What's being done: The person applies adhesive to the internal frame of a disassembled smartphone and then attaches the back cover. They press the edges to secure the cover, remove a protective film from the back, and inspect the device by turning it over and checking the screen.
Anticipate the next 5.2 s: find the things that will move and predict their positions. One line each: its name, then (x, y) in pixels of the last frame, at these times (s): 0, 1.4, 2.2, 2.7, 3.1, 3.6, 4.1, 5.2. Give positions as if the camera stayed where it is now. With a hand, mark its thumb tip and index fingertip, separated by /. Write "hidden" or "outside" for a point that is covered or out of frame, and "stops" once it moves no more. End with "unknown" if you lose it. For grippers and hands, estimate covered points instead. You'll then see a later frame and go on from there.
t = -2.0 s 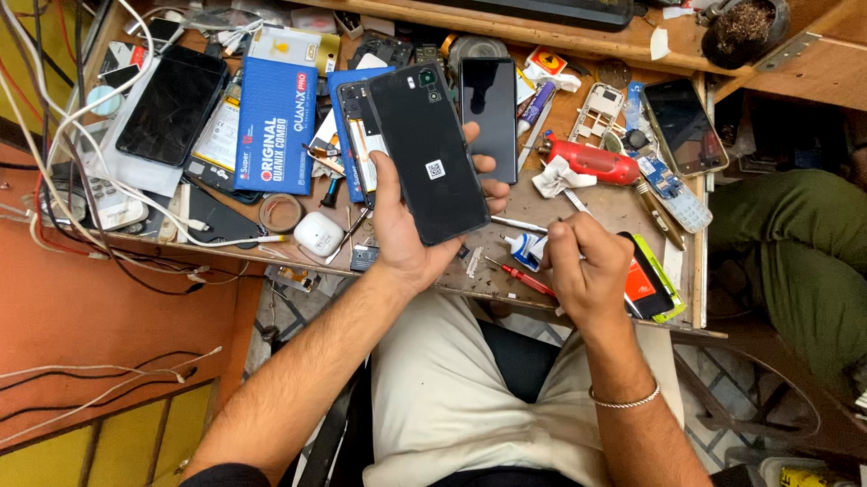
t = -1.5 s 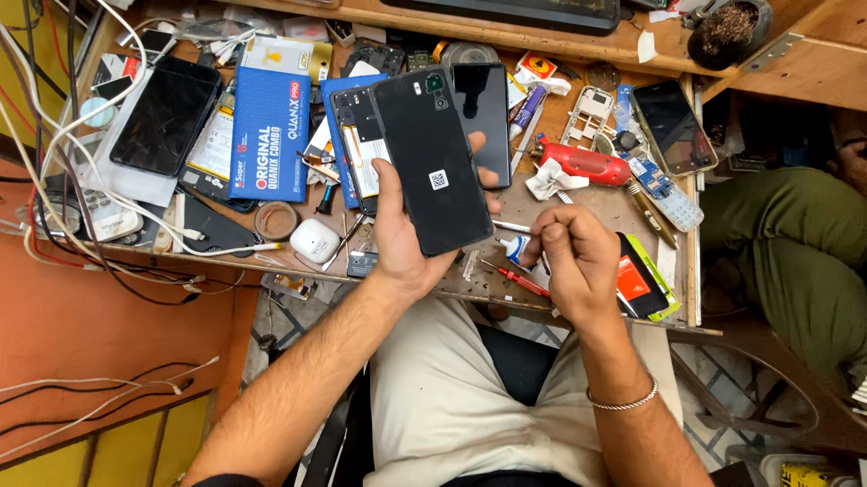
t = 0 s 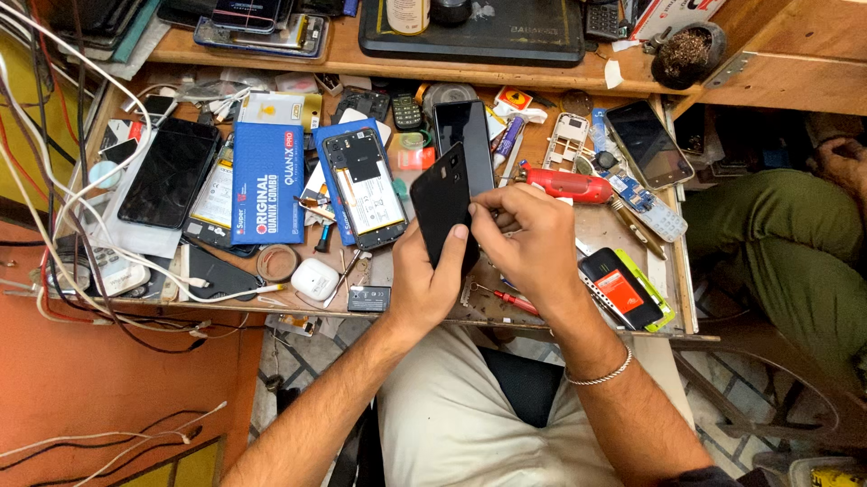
black phone back cover: (444, 210) (429, 198) (410, 197) (404, 195) (420, 203) (454, 247) (453, 253) (453, 260)
left hand: (461, 228)/(469, 218) (439, 209)/(446, 199) (423, 201)/(430, 197) (417, 202)/(421, 194) (434, 209)/(446, 200) (467, 230)/(468, 222) (466, 227)/(465, 228) (462, 234)/(461, 224)
right hand: (475, 209)/(479, 199) (508, 210)/(502, 220) (478, 258)/(481, 226) (476, 250)/(474, 241) (511, 208)/(499, 186) (487, 222)/(492, 209) (502, 214)/(499, 220) (490, 225)/(491, 208)

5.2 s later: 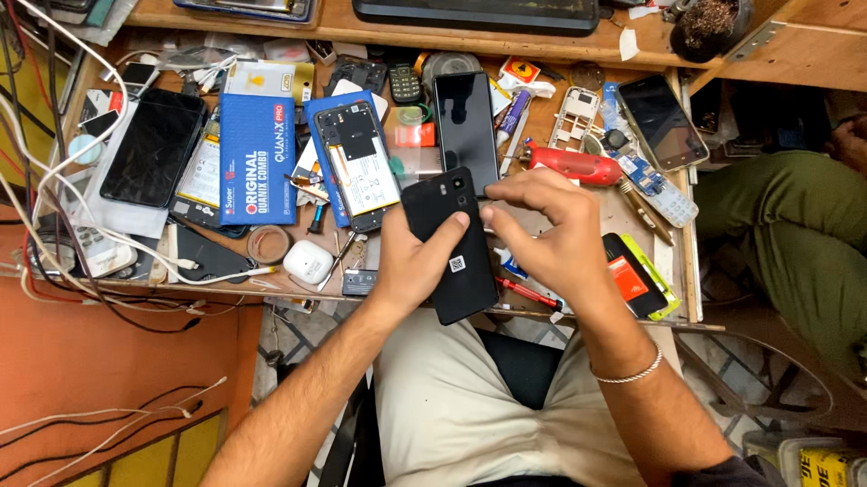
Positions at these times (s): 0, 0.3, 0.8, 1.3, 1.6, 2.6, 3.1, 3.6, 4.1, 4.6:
black phone back cover: (451, 245) (456, 246) (452, 247) (453, 247) (456, 249) (443, 238) (436, 233) (444, 240) stops
left hand: (461, 217)/(459, 207) (470, 221)/(467, 201) (458, 217)/(459, 210) (460, 213)/(460, 201) (466, 211)/(469, 204) (337, 177)/(449, 145) (335, 178)/(440, 143) (346, 184)/(452, 150) (343, 179)/(448, 147) (350, 174)/(456, 148)
right hand: (492, 209)/(492, 191) (486, 208)/(490, 197) (520, 195)/(523, 194) (529, 205)/(531, 190) (542, 234)/(550, 226) (613, 221)/(586, 240) (591, 207)/(587, 212) (193, 402)/(153, 390) (220, 399)/(177, 393) (205, 408)/(168, 405)

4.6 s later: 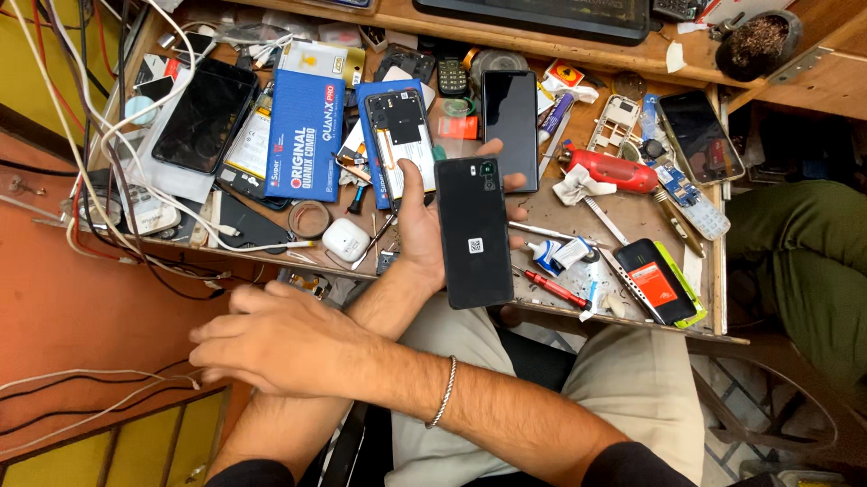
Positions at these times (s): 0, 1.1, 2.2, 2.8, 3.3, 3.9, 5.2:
black phone back cover: (474, 231) (467, 229) (491, 244) (510, 255) (518, 260) (508, 268) (502, 278)
left hand: (393, 158)/(496, 145) (394, 155)/(489, 142) (452, 185)/(525, 173) (493, 228)/(543, 192) (495, 219)/(552, 192) (485, 200)/(537, 195) (480, 188)/(544, 193)
right hand: (233, 368)/(200, 360) (240, 336)/(211, 319) (542, 210)/(545, 197) (539, 215)/(545, 213) (554, 220)/(556, 231) (561, 216)/(558, 221) (705, 193)/(661, 189)

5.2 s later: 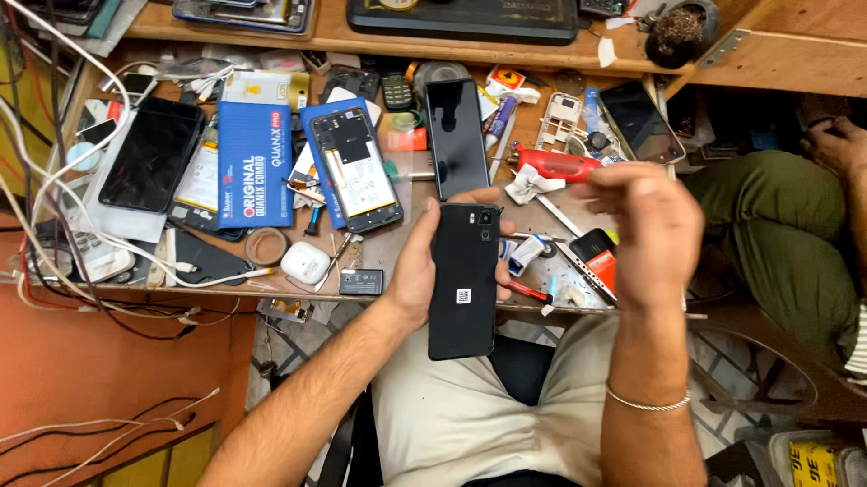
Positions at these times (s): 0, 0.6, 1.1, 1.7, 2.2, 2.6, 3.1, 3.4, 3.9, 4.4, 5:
black phone back cover: (465, 280) (470, 281) (468, 299) (462, 275) (458, 261) (450, 260) (450, 260) (450, 260) (449, 258) (460, 274) (499, 211)
left hand: (431, 195)/(496, 191) (438, 198)/(504, 206) (468, 212)/(522, 235) (409, 188)/(499, 197) (388, 178)/(488, 179) (379, 178)/(478, 177) (378, 177)/(475, 172) (379, 178)/(479, 176) (376, 178)/(478, 175) (416, 186)/(505, 191) (357, 170)/(456, 170)
right hand: (643, 175)/(603, 175) (523, 206)/(526, 211) (600, 173)/(591, 182) (598, 210)/(578, 229) (578, 217)/(584, 211) (592, 198)/(568, 192) (617, 207)/(602, 215) (594, 205)/(608, 237) (538, 223)/(542, 223) (541, 218)/(533, 215) (581, 205)/(570, 194)

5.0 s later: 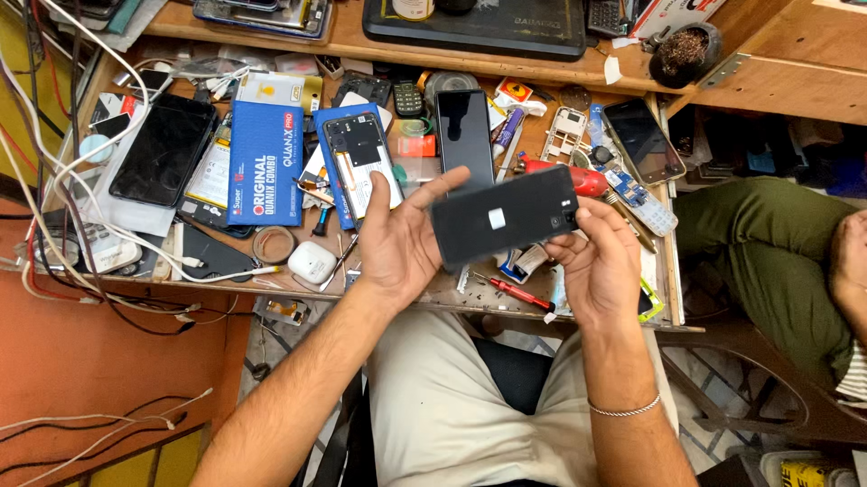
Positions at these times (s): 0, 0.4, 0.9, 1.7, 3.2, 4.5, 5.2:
black phone back cover: (505, 216) (498, 201) (553, 236) (633, 204) (628, 208) (483, 226) (546, 217)
opened smartphone with exposed battery: (363, 169) (363, 169) (363, 169) (377, 177) (450, 217) (454, 235) (460, 233)
left hand: (369, 170)/(466, 174) (446, 201)/(463, 187) (468, 216)/(502, 214) (385, 185)/(330, 162) (406, 201)/(429, 178) (413, 212)/(457, 188) (441, 216)/(445, 184)
right hand: (587, 213)/(576, 202) (578, 220)/(568, 209) (517, 287)/(556, 183) (588, 255)/(619, 177) (689, 231)/(611, 189) (479, 262)/(499, 206) (579, 239)/(536, 199)

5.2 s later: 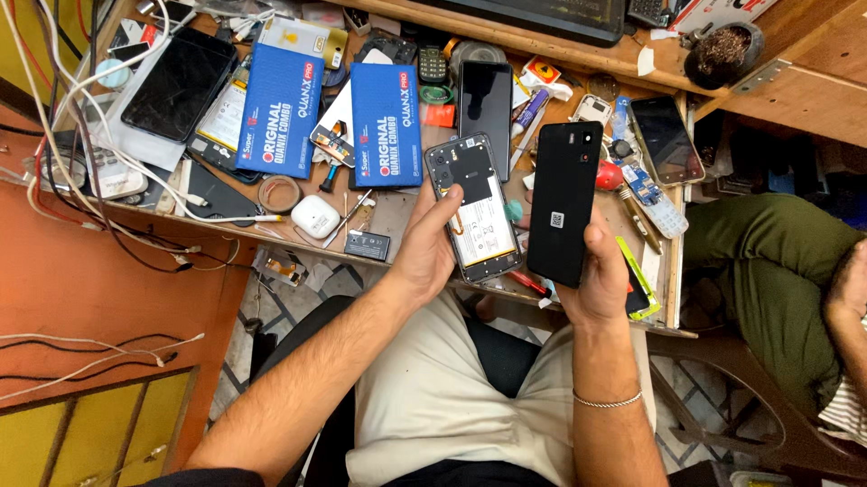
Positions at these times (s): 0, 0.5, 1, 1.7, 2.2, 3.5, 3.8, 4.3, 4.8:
black phone back cover: (564, 203) (524, 215) (487, 209) (480, 206) (475, 204) (476, 205) (479, 207) (486, 207) (502, 209)
opened smartphone with exposed battery: (473, 208) (470, 207) (450, 200) (453, 204) (447, 202) (445, 204) (449, 206) (459, 207) (494, 214)
left hand: (456, 189)/(463, 158) (494, 227)/(469, 170) (472, 212)/(444, 165) (480, 214)/(453, 169) (473, 216)/(450, 166) (480, 215)/(447, 164) (483, 217)/(454, 173) (491, 225)/(460, 169) (483, 253)/(487, 167)
right hand: (595, 228)/(554, 184) (534, 250)/(527, 195) (489, 255)/(512, 203) (466, 254)/(491, 203) (463, 255)/(486, 202) (468, 256)/(485, 208) (469, 257)/(491, 201) (472, 254)/(516, 215) (486, 248)/(516, 212)

